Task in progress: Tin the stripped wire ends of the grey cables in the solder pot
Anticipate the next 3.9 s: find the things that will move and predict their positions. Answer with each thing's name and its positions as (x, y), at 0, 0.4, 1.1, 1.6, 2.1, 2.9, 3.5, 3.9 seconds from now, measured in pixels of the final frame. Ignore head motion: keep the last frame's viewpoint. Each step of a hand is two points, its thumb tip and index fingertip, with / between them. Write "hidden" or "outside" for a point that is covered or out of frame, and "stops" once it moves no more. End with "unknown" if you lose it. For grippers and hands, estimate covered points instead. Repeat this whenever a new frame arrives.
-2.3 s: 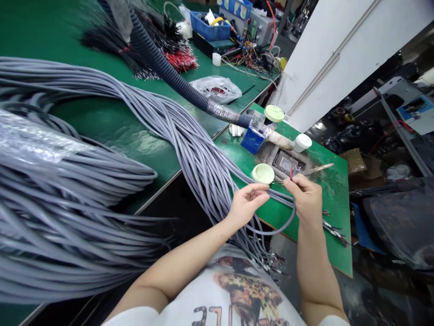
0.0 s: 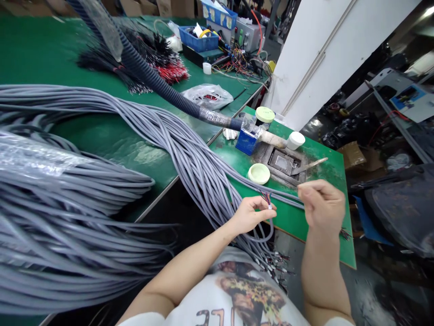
grey cable with stripped wire ends: (271, 230) (269, 225) (268, 224) (296, 214) (293, 218) (296, 216) (293, 188) (288, 184)
left hand: (277, 213)/(269, 213) (276, 205)/(270, 204) (264, 193)/(267, 196) (264, 191)/(267, 190) (253, 184)/(256, 179) (248, 173)/(250, 169) (244, 182)/(246, 179) (245, 183)/(246, 181)
right hand: (297, 187)/(295, 190) (269, 194)/(267, 195) (276, 208)/(265, 200) (285, 195)/(282, 184) (280, 201)/(275, 191) (282, 197)/(278, 188) (282, 166)/(277, 162) (274, 161)/(270, 159)

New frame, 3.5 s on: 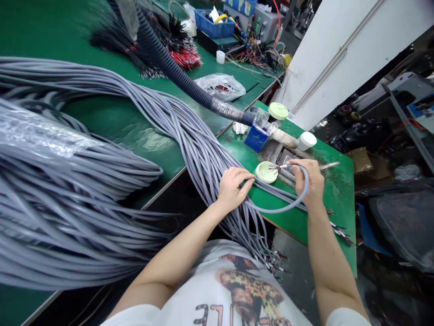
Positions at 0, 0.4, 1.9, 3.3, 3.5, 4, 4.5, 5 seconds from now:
grey cable with stripped wire ends: (304, 191) (298, 186) (296, 189) (295, 188) (292, 187) (289, 185) (286, 186) (296, 182)
left hand: (253, 180)/(255, 178) (253, 181)/(254, 179) (253, 167)/(252, 164) (252, 175)/(251, 173) stops
right hand: (294, 168)/(290, 162) (286, 162)/(282, 159) (284, 166)/(279, 161) (281, 162)/(278, 160) (279, 162)/(275, 160) (274, 159)/(270, 158) (272, 160)/(269, 159) (287, 157)/(282, 156)

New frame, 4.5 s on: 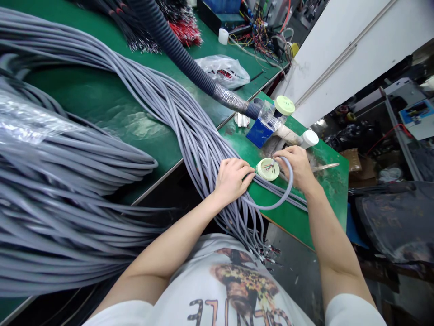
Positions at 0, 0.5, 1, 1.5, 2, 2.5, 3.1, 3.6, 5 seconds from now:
grey cable with stripped wire ends: (290, 186) (300, 183) (287, 174) (281, 169) (280, 169) (285, 205) (276, 235) (275, 237) (273, 245)
left hand: (255, 174)/(255, 173) (255, 174)/(255, 172) (254, 174)/(255, 172) (254, 174)/(255, 172) (255, 174)/(255, 172) (279, 203)/(277, 218) (283, 232)/(281, 245) (281, 232)/(272, 249) (284, 224)/(273, 246)
right hand: (277, 158)/(273, 157) (293, 157)/(288, 155) (311, 151)/(306, 149) (308, 151)/(304, 150) (305, 151)/(301, 150) (291, 223)/(281, 218) (278, 243)/(276, 244) (273, 241)/(270, 248) (273, 237)/(264, 248)

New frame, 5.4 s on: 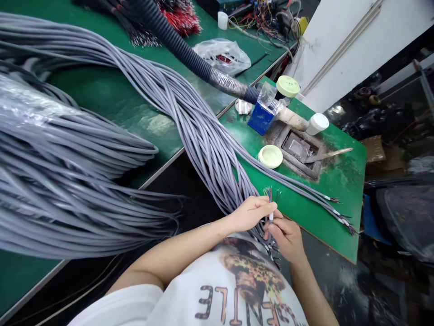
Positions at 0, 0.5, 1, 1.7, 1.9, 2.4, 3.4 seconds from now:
grey cable with stripped wire ends: (270, 231) (269, 233) (269, 232) (306, 194) (310, 198) hidden hidden
grey cable with stripped wire ends: hidden hidden hidden hidden (280, 271) (318, 236) (295, 222)
left hand: (279, 205)/(282, 224) (278, 209)/(285, 223) (278, 209)/(282, 222) (297, 202)/(299, 195) (299, 199)/(297, 194) (297, 228)/(294, 228) (292, 200)/(288, 199)
right hand: (269, 225)/(265, 237) (268, 228)/(265, 241) (267, 229)/(265, 242) (273, 267)/(271, 277) (277, 258)/(267, 256) (331, 226)/(316, 219) (297, 201)/(292, 204)

